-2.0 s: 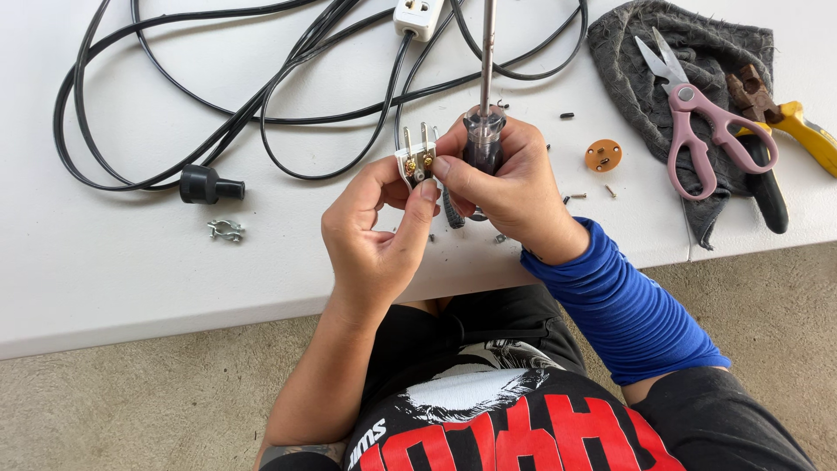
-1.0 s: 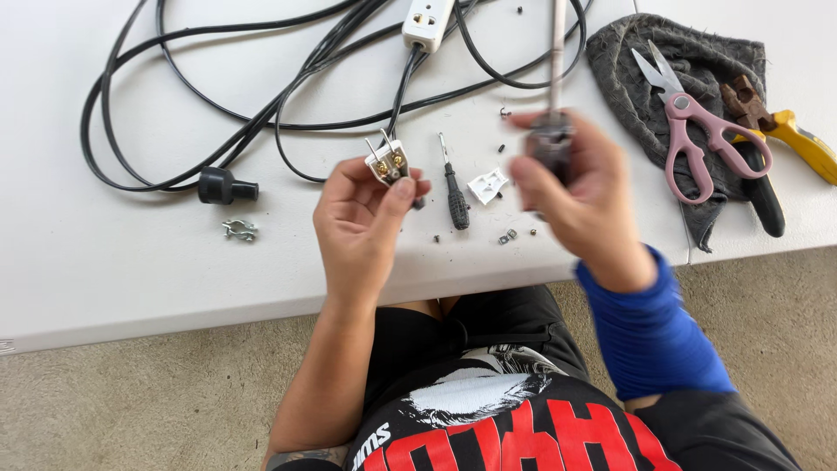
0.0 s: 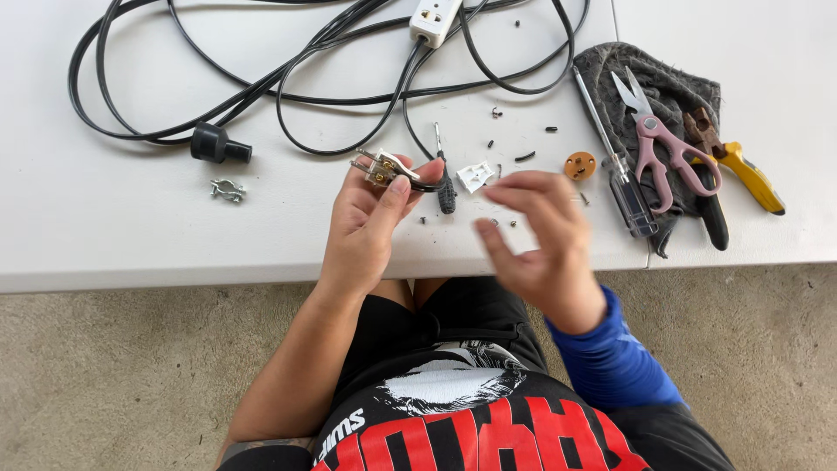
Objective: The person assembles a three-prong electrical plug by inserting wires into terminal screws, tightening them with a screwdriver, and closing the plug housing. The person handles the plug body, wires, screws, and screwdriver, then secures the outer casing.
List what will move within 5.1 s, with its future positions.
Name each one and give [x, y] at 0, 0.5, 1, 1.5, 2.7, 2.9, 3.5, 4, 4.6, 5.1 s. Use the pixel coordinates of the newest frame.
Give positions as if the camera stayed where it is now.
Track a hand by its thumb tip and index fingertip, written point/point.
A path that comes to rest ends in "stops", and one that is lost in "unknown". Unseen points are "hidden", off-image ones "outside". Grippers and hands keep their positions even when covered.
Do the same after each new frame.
white plug body with metal prongs: [385, 169] [385, 160] [401, 166] [404, 169] [405, 176] [405, 179] [409, 176] [396, 180] stops
left hand: [400, 181]/[407, 167] [389, 174]/[402, 161] [402, 191]/[402, 177] [415, 187]/[407, 191] [414, 192]/[401, 198] [414, 194]/[402, 200] [418, 194]/[408, 194] [402, 179]/[397, 181] [404, 181]/[400, 188] [403, 177]/[403, 189]
right hand: [485, 221]/[495, 195] [412, 189]/[409, 181] [428, 183]/[425, 190] [432, 179]/[426, 195] [427, 179]/[426, 176] [427, 182]/[428, 179] [432, 182]/[434, 181] [418, 192]/[421, 188] [421, 194]/[424, 190] [419, 186]/[422, 188]

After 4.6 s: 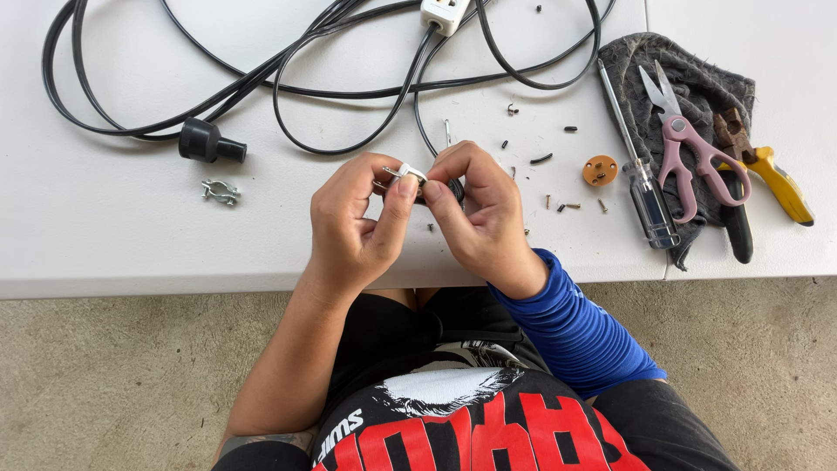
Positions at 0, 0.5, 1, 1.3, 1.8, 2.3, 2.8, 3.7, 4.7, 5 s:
white plug body with metal prongs: [405, 178] [408, 173] [399, 177] [409, 188] [410, 194] [399, 188] [373, 177] [394, 177] [404, 181] [390, 185]
white plug cover: hidden hidden [499, 172] [499, 172] [499, 172] [499, 172] [499, 172] [448, 160] [404, 178] [402, 183]
black extension cord with white power strip: [417, 118] [420, 122] [419, 120] [425, 118] stops
left hand: [412, 176]/[407, 183] [410, 171]/[409, 183] [397, 172]/[405, 183] [404, 182]/[408, 198] [405, 178]/[405, 201] [411, 189]/[410, 200] [379, 171]/[379, 185] [404, 169]/[405, 184] [391, 168]/[407, 185] [373, 161]/[405, 188]
right hand: [429, 190]/[433, 185] [426, 180]/[430, 182] [418, 184]/[418, 198] [425, 191]/[428, 212] [438, 187]/[430, 207] [429, 196]/[426, 207] [514, 182]/[494, 150] [458, 172]/[444, 143] [428, 196]/[420, 161] [425, 200]/[415, 178]

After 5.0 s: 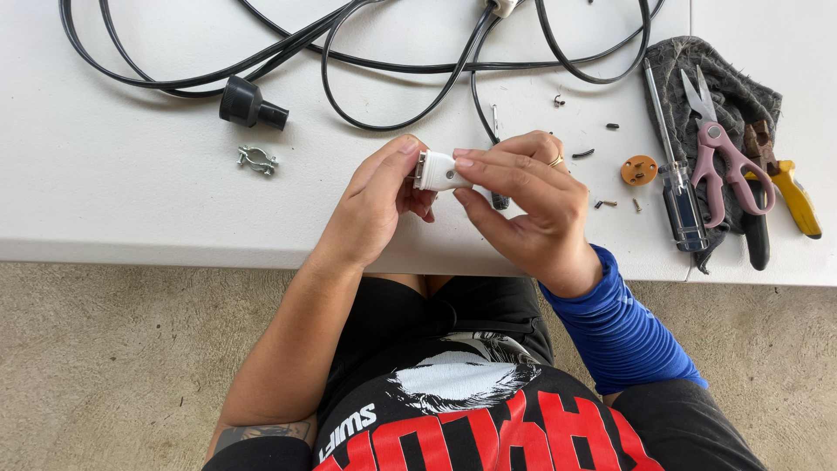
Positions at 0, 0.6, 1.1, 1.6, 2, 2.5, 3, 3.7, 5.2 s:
white plug body with metal prongs: [424, 171] [430, 179] [459, 201] [458, 195] [472, 219] [475, 224] [479, 227] [460, 211] [472, 207]
white plug cover: [445, 171] [446, 179] [465, 198] [463, 189] [483, 208] [487, 213] [493, 213] [475, 198] [488, 193]
black extension cord with white power strip: [476, 101] [476, 101] [468, 106] [475, 107] [491, 102] [504, 100] [515, 94] [535, 98] [521, 99]
left hand: [406, 144]/[435, 176] [414, 154]/[437, 187] [447, 189]/[457, 206] [473, 210]/[461, 203] [468, 231]/[478, 201] [470, 232]/[484, 202] [485, 239]/[484, 211] [453, 226]/[454, 212] [484, 216]/[477, 199]
right hand: [459, 192]/[459, 168] [466, 194]/[462, 174] [481, 210]/[484, 193] [474, 202]/[477, 191] [490, 223]/[490, 196] [484, 224]/[492, 204] [493, 234]/[503, 200] [511, 227]/[514, 210] [486, 220]/[493, 198]

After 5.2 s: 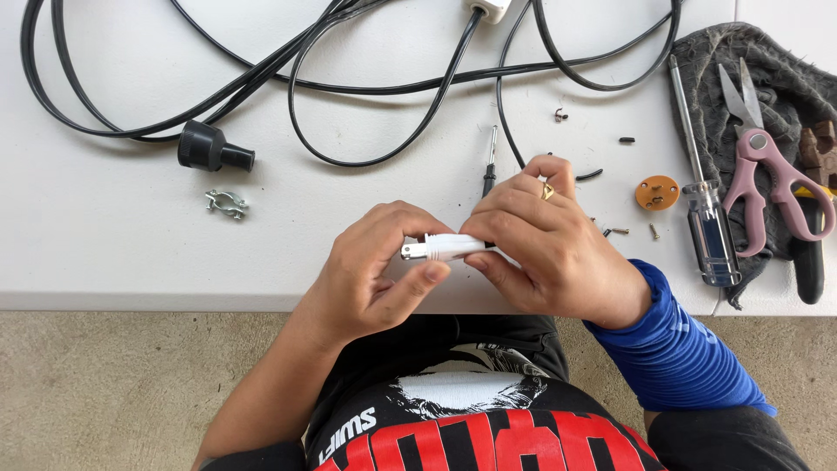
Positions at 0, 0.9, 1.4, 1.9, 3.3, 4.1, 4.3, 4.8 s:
white plug body with metal prongs: [442, 250] [446, 273] [408, 227] [398, 201] [396, 216] [329, 116] [328, 125] [382, 143]
white plug cover: [452, 241] [449, 265] [413, 217] [412, 193] [408, 213] [340, 114] [338, 122] [392, 142]
black extension cord with white power strip: [501, 115] [503, 113] [494, 123] [511, 90] [558, 113] [534, 106] [539, 106] [553, 96]
left hand: [451, 266]/[447, 241] [456, 279]/[444, 260] [408, 225]/[405, 237] [388, 237]/[387, 179] [404, 234]/[413, 205] [316, 124]/[348, 124] [313, 146]/[338, 123] [384, 150]/[390, 142]
right hand: [464, 260]/[470, 236] [458, 264]/[462, 249] [463, 236]/[432, 237] [423, 206]/[437, 187] [426, 232]/[435, 225] [378, 190]/[407, 207] [395, 191]/[414, 205] [410, 189]/[421, 181]

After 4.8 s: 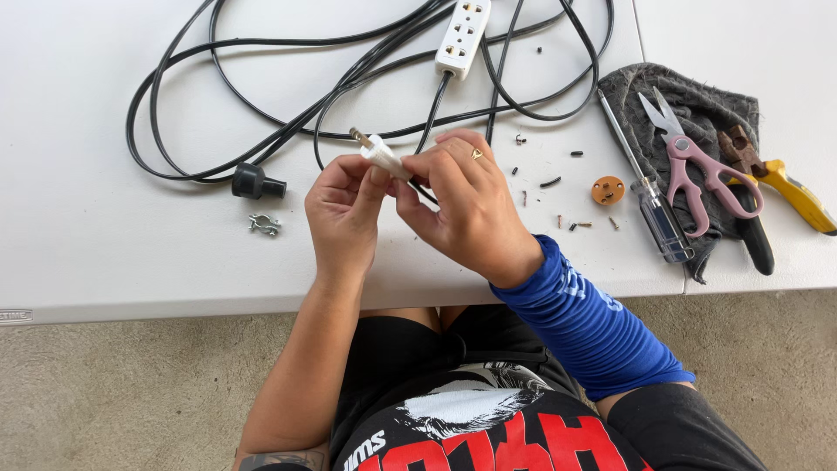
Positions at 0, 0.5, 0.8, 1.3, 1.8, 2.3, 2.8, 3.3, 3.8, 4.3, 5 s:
white plug body with metal prongs: [381, 156] [351, 137] [353, 142] [372, 143] [373, 137] [372, 138] [376, 138] [366, 136] stops
white plug cover: [387, 154] [360, 141] [361, 148] [378, 150] [379, 144] [377, 145] [380, 144] [371, 143] stops
large screwdriver with clear and black handle: [647, 187] [647, 187] [647, 187] [650, 184] [523, 239] [505, 231] [509, 233] [502, 219] stops
black extension cord with white power strip: [493, 111] [508, 117] [494, 137] [496, 137] [505, 132] [501, 131] [503, 132] [504, 131] [503, 134] [500, 134] [501, 127]
left hand: [383, 166]/[387, 164] [361, 151]/[378, 146] [369, 159]/[375, 152] [391, 164]/[391, 158] [393, 158]/[393, 151] [392, 159]/[391, 154] [392, 160]/[389, 155] [385, 156]/[383, 153] [384, 159]/[382, 157] stops
right hand: [402, 182]/[408, 167] [390, 198]/[374, 151] [562, 217]/[569, 178] [653, 230]/[683, 219] [574, 282]/[581, 249] [551, 276]/[553, 239] [560, 284]/[598, 249] [553, 279]/[628, 221] [549, 280]/[607, 213] [549, 266]/[589, 215] [548, 274]/[608, 216]

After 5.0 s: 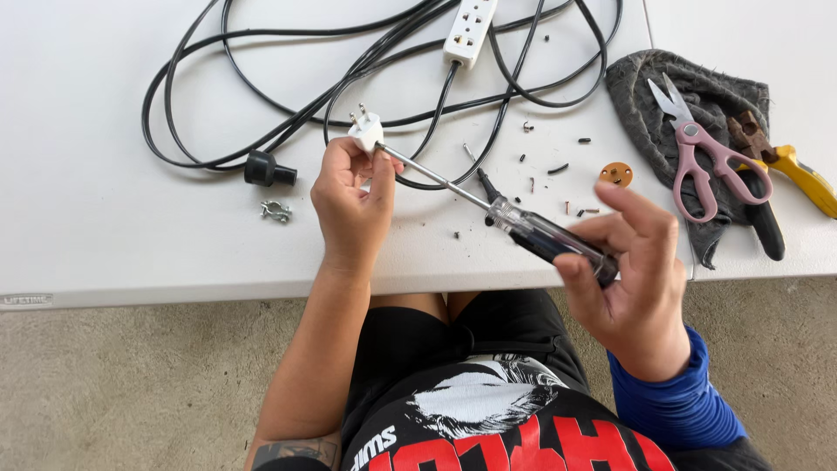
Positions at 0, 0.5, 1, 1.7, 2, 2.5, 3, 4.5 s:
white plug body with metal prongs: [366, 131] [370, 132] [369, 132] [373, 132] [373, 134] [380, 138] [386, 136] [383, 144]
white plug cover: [371, 137] [374, 139] [374, 138] [378, 138] [379, 141] [385, 144] [389, 144] [390, 149]
large screwdriver with clear and black handle: [497, 211] [499, 215] [500, 213] [504, 213] [504, 214] [508, 220] [515, 214] [513, 207]
left hand: [383, 152]/[380, 150] [388, 151]/[382, 148] [386, 151]/[382, 150] [389, 151]/[385, 148] [389, 153]/[385, 150] [393, 157]/[388, 150] [399, 154]/[391, 148] [402, 154]/[394, 151]
right hand: [548, 259]/[604, 198] [542, 265]/[580, 208] [554, 256]/[581, 197] [556, 246]/[571, 202] [553, 258]/[575, 220] [549, 271]/[569, 224] [576, 241]/[538, 208] [573, 253]/[532, 198]

